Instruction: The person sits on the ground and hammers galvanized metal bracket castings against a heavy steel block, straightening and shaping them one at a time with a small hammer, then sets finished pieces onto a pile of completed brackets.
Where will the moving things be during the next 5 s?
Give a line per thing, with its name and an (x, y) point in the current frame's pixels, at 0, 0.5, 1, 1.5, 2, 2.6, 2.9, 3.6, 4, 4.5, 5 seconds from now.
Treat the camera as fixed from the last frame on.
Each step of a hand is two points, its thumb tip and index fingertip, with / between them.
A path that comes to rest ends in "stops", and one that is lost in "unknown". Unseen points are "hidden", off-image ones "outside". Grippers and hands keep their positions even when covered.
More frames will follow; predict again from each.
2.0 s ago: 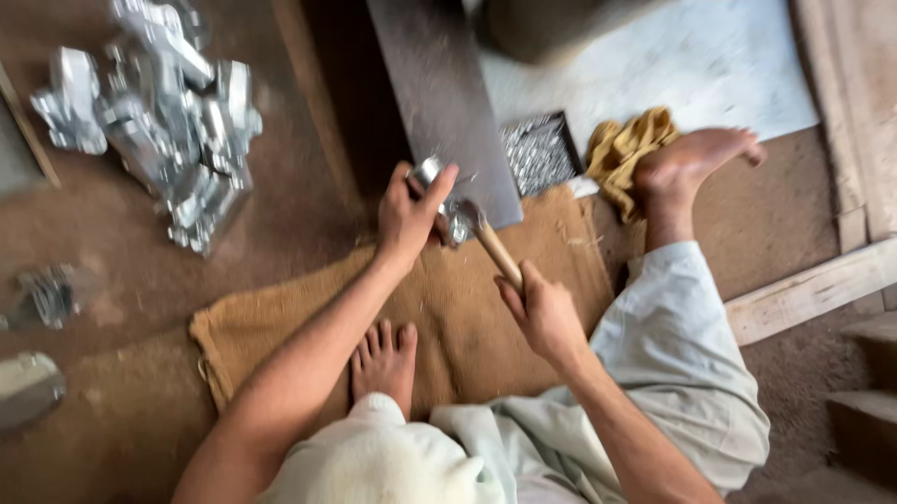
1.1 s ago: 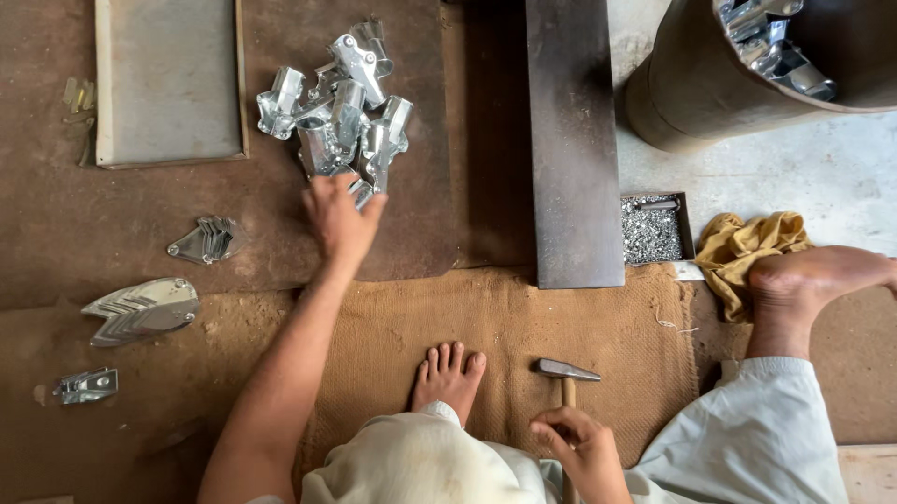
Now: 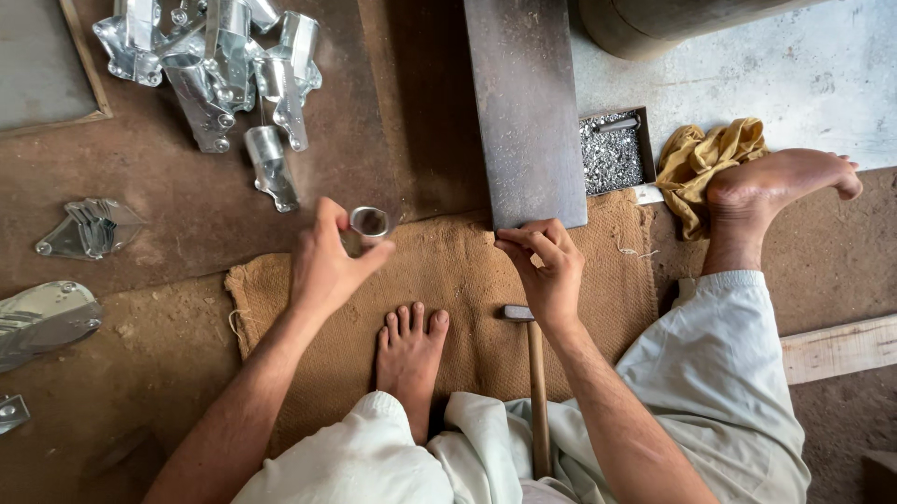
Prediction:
small wooden-handled hammer: (535, 353) (535, 353) (535, 353) (549, 321) (539, 276) (697, 373) (521, 255) (509, 342) (517, 311) stops
galvanized metal bracket: (367, 227) (457, 278) (472, 265) (480, 240) (476, 236) (478, 239) (477, 238) (449, 269) (425, 284) stops
left hand: (384, 244)/(344, 220) (466, 298)/(452, 260) (484, 280)/(457, 262) (494, 246)/(467, 230) (490, 244)/(461, 227) (487, 248)/(460, 233) (490, 238)/(462, 220) (459, 255)/(440, 219) (417, 279)/(421, 279) (418, 271)/(425, 271) (433, 274)/(430, 280)
right hand: (500, 243)/(503, 230) (475, 287)/(471, 277) (507, 302)/(519, 280) (555, 372)/(550, 380) (544, 320)/(549, 336) (590, 351)/(579, 354) (536, 296)/(551, 304) (549, 363)/(551, 372) (519, 274)/(517, 276) (486, 211)/(498, 206) (448, 290)/(443, 286)

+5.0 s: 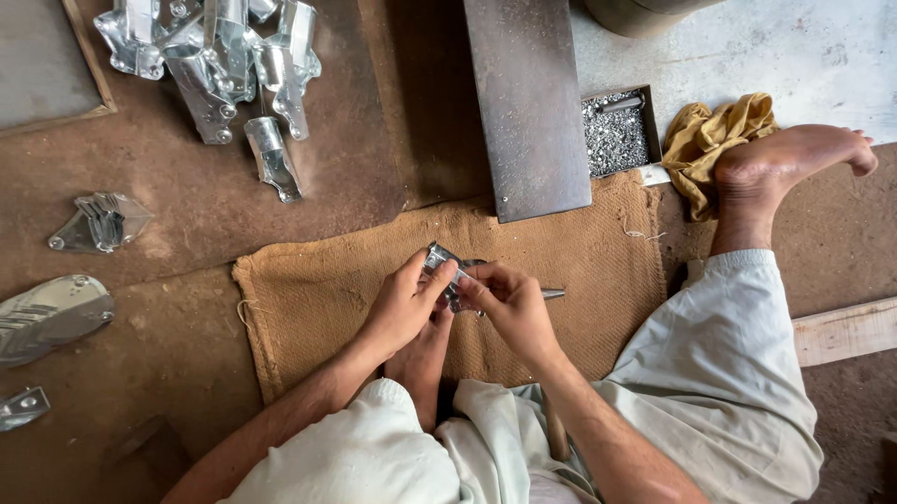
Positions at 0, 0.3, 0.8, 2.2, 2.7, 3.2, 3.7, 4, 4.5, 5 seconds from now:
small wooden-handled hammer: (547, 297) (547, 297) (547, 297) (611, 188) (581, 255) (558, 246) (584, 248) (643, 249) (580, 222) (577, 234)
galvanized metal bracket: (448, 274) (429, 250) (460, 253) (493, 157) (473, 196) (475, 202) (477, 200) (483, 200) stops
left hand: (450, 267)/(447, 272) (446, 260)/(432, 255) (463, 305)/(462, 270) (509, 182)/(509, 155) (491, 219)/(484, 199) (485, 220)/(482, 200) (492, 220)/(484, 199) (495, 222)/(484, 196) stops
right hand: (466, 284)/(461, 278) (455, 275)/(450, 274) (493, 285)/(501, 264) (591, 280)/(612, 230) (566, 329)/(576, 339) (565, 300)/(577, 317) (574, 287)/(579, 302) (604, 295)/(620, 306) (551, 272)/(572, 285) (552, 280)/(575, 294)

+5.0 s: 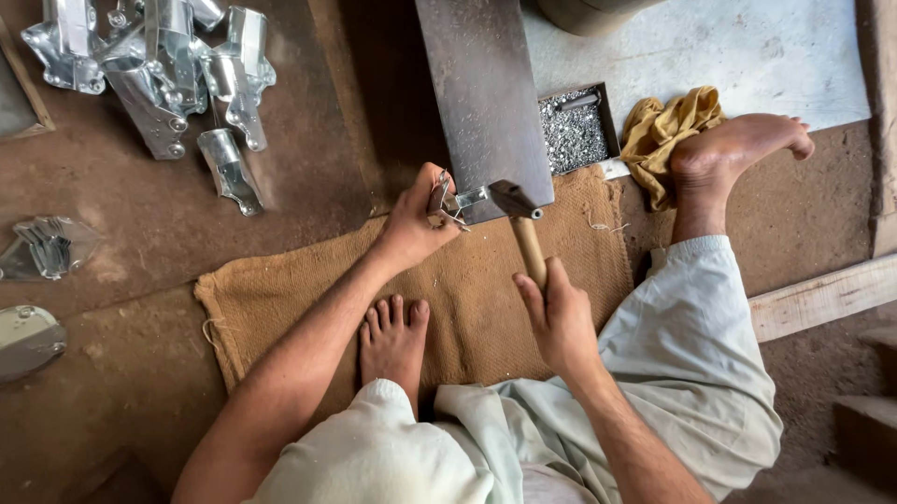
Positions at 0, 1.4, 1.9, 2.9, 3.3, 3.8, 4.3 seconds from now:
small wooden-handled hammer: (524, 235) (551, 307) (555, 328) (555, 328) (555, 328) (525, 334) (583, 277)
galvanized metal bracket: (450, 202) (449, 206) (446, 275) (468, 184) (469, 159) (475, 175) (479, 184)
left hand: (456, 219)/(444, 193) (461, 219)/(447, 183) (415, 290)/(455, 299) (458, 207)/(465, 152) (459, 188)/(456, 138) (469, 200)/(473, 152) (471, 209)/(486, 161)
right hand: (517, 277)/(540, 290) (534, 318)/(537, 343) (502, 319)/(482, 274) (499, 304)/(489, 295) (492, 204)/(494, 192) (516, 374)/(526, 366) (552, 292)/(556, 299)

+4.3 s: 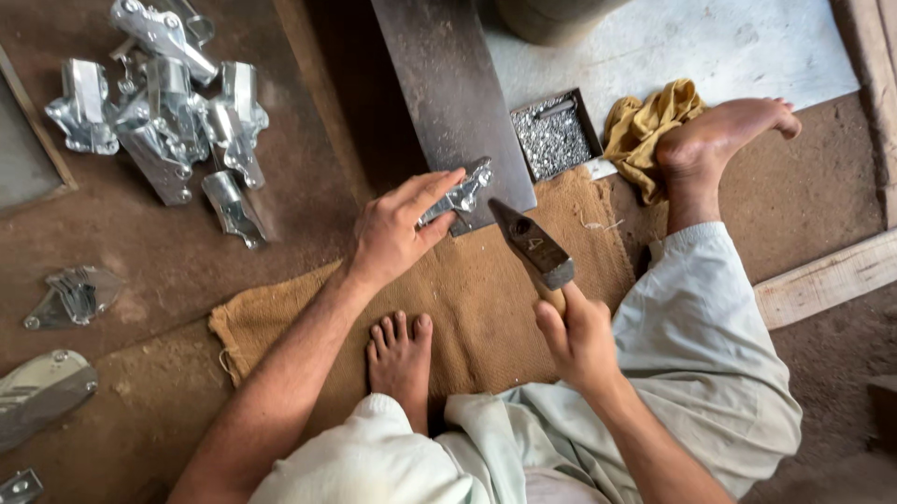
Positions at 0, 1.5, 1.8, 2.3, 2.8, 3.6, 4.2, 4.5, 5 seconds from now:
small wooden-handled hammer: (544, 269) (526, 339) (526, 339) (526, 339) (526, 339) (541, 278) (564, 226) (667, 319) (529, 331)
galvanized metal bracket: (457, 195) (450, 208) (437, 198) (439, 184) (442, 189) (455, 206) (459, 202) (462, 198) (402, 206)
left hand: (453, 219)/(460, 172) (450, 234)/(443, 187) (434, 226)/(425, 178) (429, 210)/(426, 165) (429, 215)/(426, 171) (453, 226)/(453, 180) (456, 223)/(458, 178) (455, 221)/(460, 178) (381, 182)/(379, 161)
right hand: (535, 290)/(542, 297) (543, 308)/(533, 298) (508, 239)/(507, 236) (487, 197)/(489, 188) (482, 200)/(486, 189) (549, 339)/(542, 343) (554, 282)/(565, 287) (580, 273)/(565, 274) (544, 328)/(530, 316)

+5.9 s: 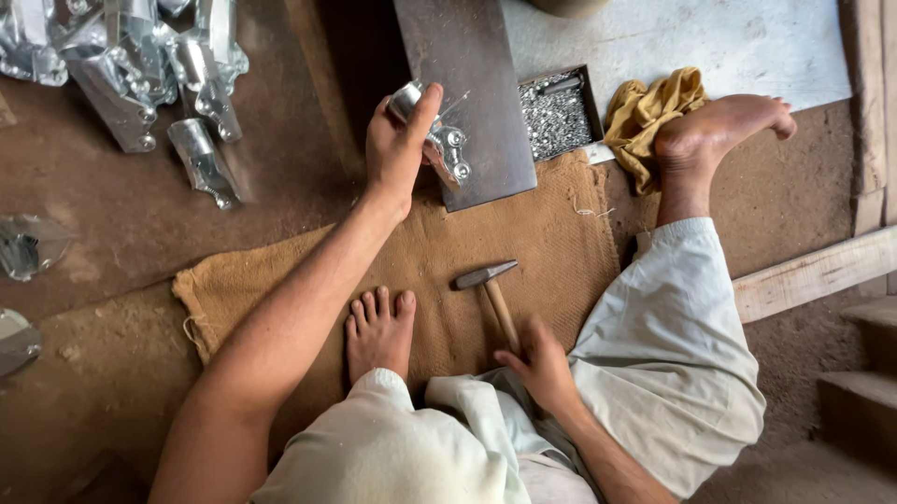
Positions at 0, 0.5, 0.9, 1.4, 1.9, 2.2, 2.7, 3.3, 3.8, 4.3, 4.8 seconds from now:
small wooden-handled hammer: (499, 305) (534, 223) (544, 224) (527, 259) (507, 299) (507, 299) (507, 299) (507, 299) (512, 280) (530, 234) (519, 216)
galvanized metal bracket: (432, 133) (443, 136) (447, 141) (444, 144) (461, 135) (452, 150) (461, 150) (456, 130) (468, 142) (471, 145) (476, 144)
left hand: (434, 91)/(426, 113) (457, 110)/(437, 114) (458, 113)/(437, 117) (469, 112)/(429, 108) (465, 181)/(430, 138) (424, 165)/(425, 143) (437, 158)/(441, 146) (434, 138)/(437, 132) (441, 155)/(442, 133) (445, 165)/(446, 131) (452, 166)/(454, 126)
right hand: (493, 349)/(521, 324) (550, 286)/(546, 308) (554, 269)/(566, 280) (533, 299)/(538, 303) (550, 130)/(552, 112) (549, 127)/(543, 121) (619, 136)/(610, 134) (462, 195)/(476, 173) (527, 335)/(534, 333) (535, 282)/(540, 303) (534, 277)/(539, 293)

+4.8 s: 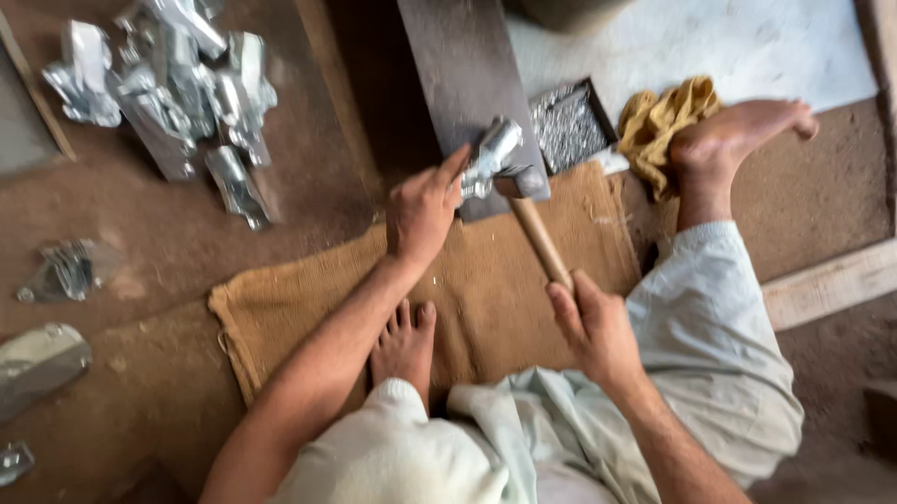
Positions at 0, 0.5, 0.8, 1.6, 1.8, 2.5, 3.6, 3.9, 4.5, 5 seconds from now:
small wooden-handled hammer: (531, 224) (528, 214) (564, 212) (527, 336) (514, 326) (482, 313) (482, 313) (508, 323) (528, 287) (496, 249)
galvanized metal bracket: (237, 186) (237, 186) (237, 186) (237, 186) (237, 186) (315, 226) (451, 269) (461, 235) (466, 225) (465, 227)
left hand: (465, 179)/(465, 141) (475, 175)/(481, 132) (474, 178)/(474, 138) outside (397, 132)/(383, 116) (335, 220)/(290, 205) (468, 277)/(437, 263) (474, 238)/(444, 229) (479, 230)/(447, 220) (475, 228)/(447, 216)
right hand: (549, 284)/(555, 300) (552, 278)/(567, 294) (571, 307)/(585, 322) (566, 328)/(564, 345) (514, 348)/(520, 347) (476, 228)/(473, 216) (470, 267)/(466, 254) (519, 350)/(541, 314) (555, 316)/(566, 334) (538, 299)/(549, 318)

